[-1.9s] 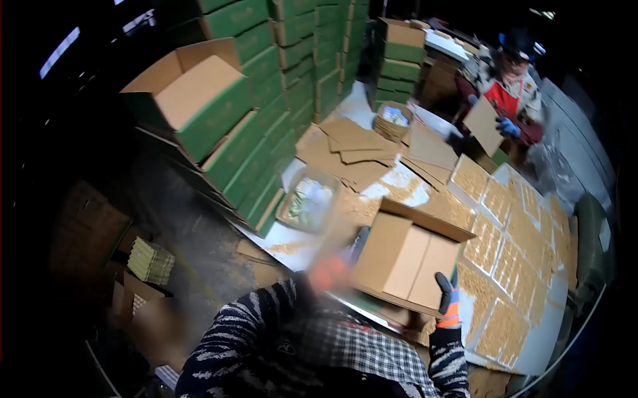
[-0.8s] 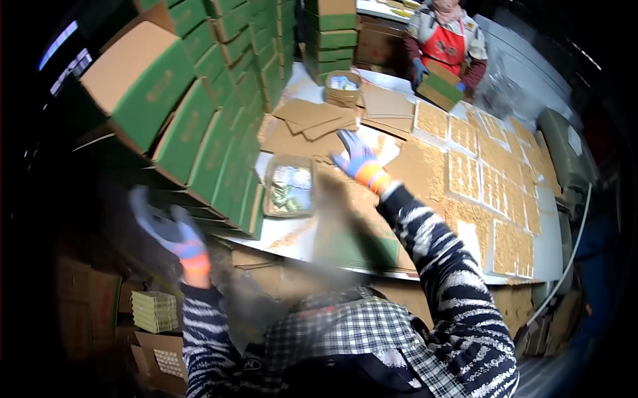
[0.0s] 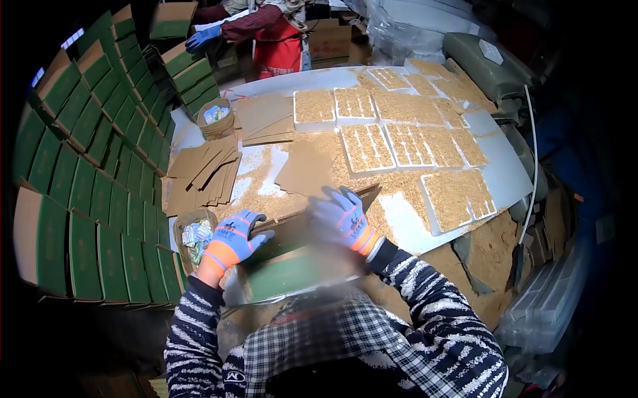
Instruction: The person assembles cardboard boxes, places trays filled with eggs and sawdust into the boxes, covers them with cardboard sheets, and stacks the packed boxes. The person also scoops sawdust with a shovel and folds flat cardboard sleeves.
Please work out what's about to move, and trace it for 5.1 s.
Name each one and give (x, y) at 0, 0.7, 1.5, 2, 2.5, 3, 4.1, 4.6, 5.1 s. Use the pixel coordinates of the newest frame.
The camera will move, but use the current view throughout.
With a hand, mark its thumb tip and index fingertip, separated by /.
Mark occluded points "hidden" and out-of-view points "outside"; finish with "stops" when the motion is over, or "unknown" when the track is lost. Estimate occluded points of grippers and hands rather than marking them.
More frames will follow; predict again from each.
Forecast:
green cardboard box: (304, 227) (306, 231) (311, 221) (304, 218) (296, 243) (292, 234) (296, 228) stops
white foam tray of eggs and sawdust: (457, 199) (457, 199) (457, 199) (453, 193) (329, 196) (295, 233) stops
brown cardboard sheet: (309, 167) (309, 167) (309, 167) (309, 167) (309, 167) (309, 167) (304, 144) (320, 143) (317, 138)
left hand: (264, 235)/(257, 220) (274, 241)/(282, 233) (294, 263)/(299, 252) (253, 218)/(246, 201) (256, 223)/(246, 211) (255, 245)/(240, 218) (198, 236)/(198, 235) (189, 240)/(186, 244) (195, 253)/(189, 255)
right hand: (316, 227)/(312, 207) (302, 282)/(287, 253) (387, 229)/(402, 214) (453, 208)/(467, 212) (370, 197)/(375, 160) (330, 227)/(332, 215) (327, 135)/(320, 131) (345, 126)/(344, 120) (347, 137)/(341, 129)

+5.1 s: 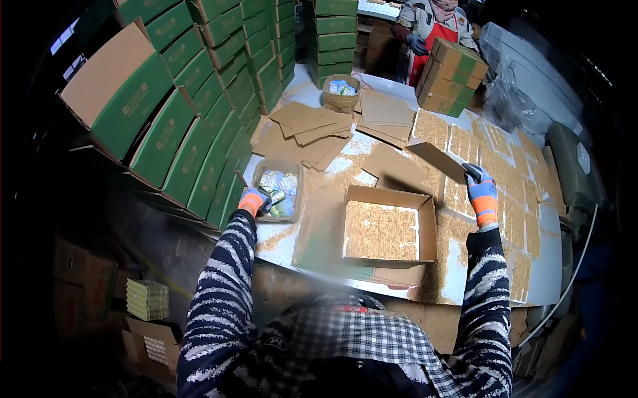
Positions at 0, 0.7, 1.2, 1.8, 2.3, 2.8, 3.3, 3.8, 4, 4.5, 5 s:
brown cardboard sheet: (439, 161) (427, 179) (419, 183) (413, 182) (408, 179) (408, 179) (418, 179) (429, 170) (407, 188) (381, 234) (381, 235)
small printed packet: hidden hidden hidden hidden (271, 180) (271, 187) (263, 181) (353, 197) hidden hidden hidden
left hand: (268, 198)/(259, 197) (273, 203)/(267, 203) (282, 201)/(269, 191) (272, 194)/(269, 193) (263, 184)/(271, 186) (272, 192)/(271, 190) (267, 184)/(261, 192) (339, 204)/(343, 193) (358, 216)/(363, 205) (279, 198)/(271, 180) (355, 246)/(349, 229)
right hand: (468, 175)/(467, 166) (467, 200)/(465, 188) (458, 203)/(456, 191) (453, 202)/(451, 190) (447, 200)/(445, 190) (448, 204)/(445, 193) (458, 202)/(456, 191) (463, 209)/(461, 194) (442, 218)/(439, 205) (396, 261)/(393, 257) (406, 238)/(408, 226)

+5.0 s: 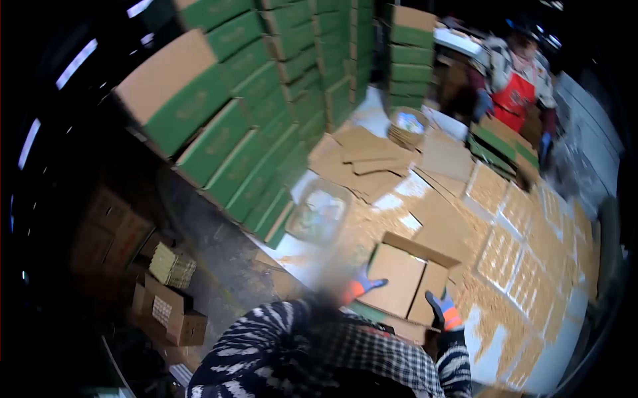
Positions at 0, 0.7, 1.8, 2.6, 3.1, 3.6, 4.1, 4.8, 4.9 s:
green cardboard box: (409, 281) outside (162, 69) stops
green cardboard box: hidden (327, 323) (388, 281) (424, 269) (418, 279) (419, 262) (390, 284) (395, 285) (395, 289)
white foam tray of eggs and sawdust: (500, 259) (500, 259) (500, 259) (500, 259) (500, 259) (500, 259) (500, 259) (514, 249) (534, 251)
brown cardboard sheet: (407, 284) outside hidden hidden hidden hidden hidden hidden hidden
left hand: (375, 288)/(376, 270) (94, 127)/(81, 121) (334, 264)/(338, 238) (394, 258)/(403, 245) (397, 273)/(413, 266) (358, 236)/(363, 221) (367, 316)/(376, 311) (366, 258)/(374, 234) (364, 259)/(374, 237)
right hand: (428, 294)/(435, 282) (363, 11)/(352, 7) (370, 291)/(384, 268) (426, 305)/(436, 292) (400, 314)/(409, 290) (434, 296)/(451, 273) (492, 292)/(486, 290) (513, 266)/(512, 276) (529, 271)/(529, 282)

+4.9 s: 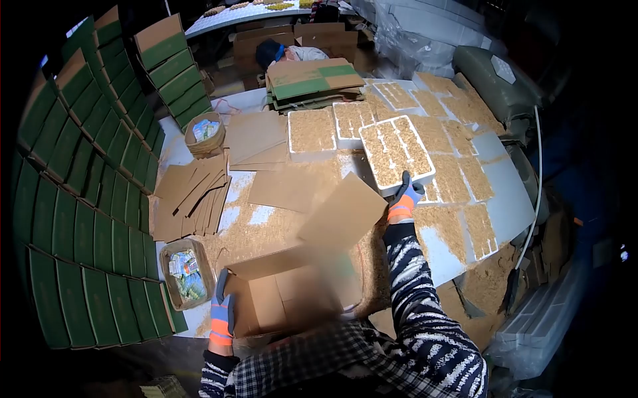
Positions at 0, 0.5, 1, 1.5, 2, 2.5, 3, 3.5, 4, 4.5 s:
green cardboard box: (284, 294) (288, 288) (286, 287) (287, 291) (286, 294) (286, 294) (280, 301) (273, 275) hidden hidden
white foam tray of eggs and sawdust: (396, 152) (359, 198) (282, 288) (287, 295) (287, 295) hidden hidden hidden hidden hidden
brown cardboard sheet: (343, 214) (343, 214) (343, 214) (339, 225) (353, 217) (267, 304) (267, 316) (266, 292) hidden hidden
left hand: (232, 297)/(225, 272) (236, 285)/(229, 268) (239, 294)/(225, 272) (223, 292)/(214, 274) (179, 267)/(176, 262) (216, 308)/(208, 292) (228, 317)/(215, 299) (242, 297)/(236, 282) unknown
right hand: (405, 173)/(414, 181) (419, 191)/(412, 184) (304, 270)/(306, 236) (316, 247)/(313, 235) (378, 201)/(379, 189) (312, 293)/(306, 295) (342, 262)/(323, 237) (288, 292)/(286, 260) unknown

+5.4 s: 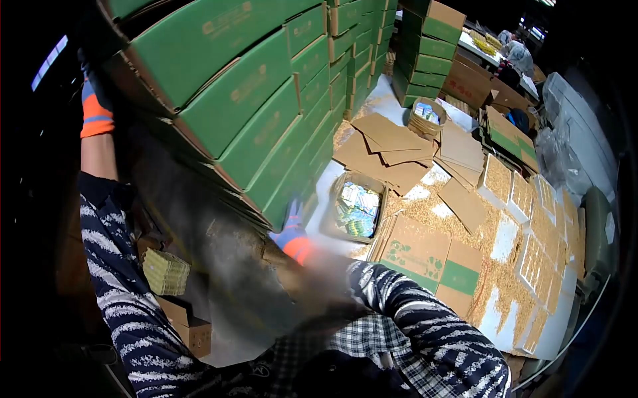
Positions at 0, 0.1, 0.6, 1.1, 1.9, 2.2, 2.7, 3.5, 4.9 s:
green cardboard box: (249, 124) (240, 135) (198, 93) (195, 96) (177, 94) (190, 93) (244, 91) hidden hidden
green cardboard box: (224, 95) (210, 93) (174, 42) (156, 51) (154, 44) (165, 44) (220, 39) hidden hidden
green cardboard box: (194, 45) (179, 41) outside outside outside outside hidden hidden hidden
green cardboard box: (431, 264) (431, 264) (431, 264) (431, 264) (431, 264) (431, 264) (430, 271) (482, 270) (465, 242)
stack of green cardboard boxes: (264, 154) (255, 160) (231, 136) (221, 137) (208, 139) (214, 142) (246, 154) stops
left hand: (84, 56)/(103, 49) (77, 64)/(94, 57) (87, 74)/(104, 70) (99, 96)/(111, 88) (101, 116)/(114, 107) (107, 109)/(120, 101) (320, 246)/(301, 217) (470, 254)/(475, 243) (475, 256)/(477, 233)
right hand: (266, 234)/(295, 197) (260, 231)/(288, 193) (277, 213)/(282, 183) (309, 148)/(297, 151) (302, 150)/(315, 151) (312, 159)/(318, 157) (428, 277)/(445, 257) (511, 268)/(520, 246) (479, 277)/(483, 262)

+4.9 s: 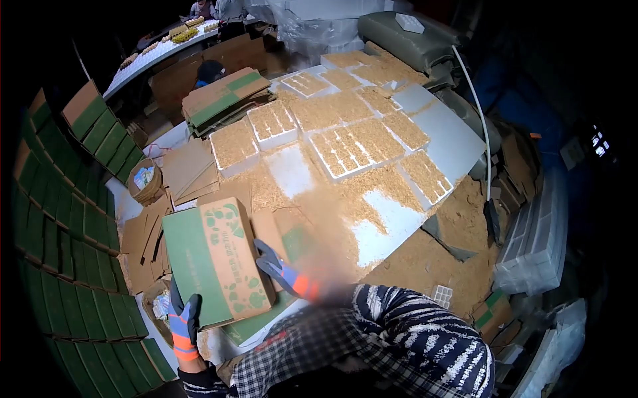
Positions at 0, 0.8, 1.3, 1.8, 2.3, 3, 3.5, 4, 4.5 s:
green cardboard box: (217, 264) (244, 273) (258, 272) (253, 269) (249, 280) stops
white foam tray of eggs and sawdust: (341, 151) (335, 144) (276, 188) (245, 276) (250, 283) (247, 291) stops
left hand: (198, 300)/(188, 275) (197, 279)/(183, 269) (210, 283)/(195, 275) (211, 286)/(196, 278) (301, 310)/(291, 291) (327, 303)/(321, 286) (322, 304)/(316, 288) (321, 310)/(315, 295) (320, 309)/(315, 294)
right hand: (260, 272)/(255, 251) (342, 153)/(357, 164) (318, 169)/(317, 158) (253, 245)/(248, 221) (263, 261)/(255, 243) (276, 272)/(264, 263) (273, 269)/(258, 259) (265, 223)/(253, 180) (282, 230)/(266, 201)

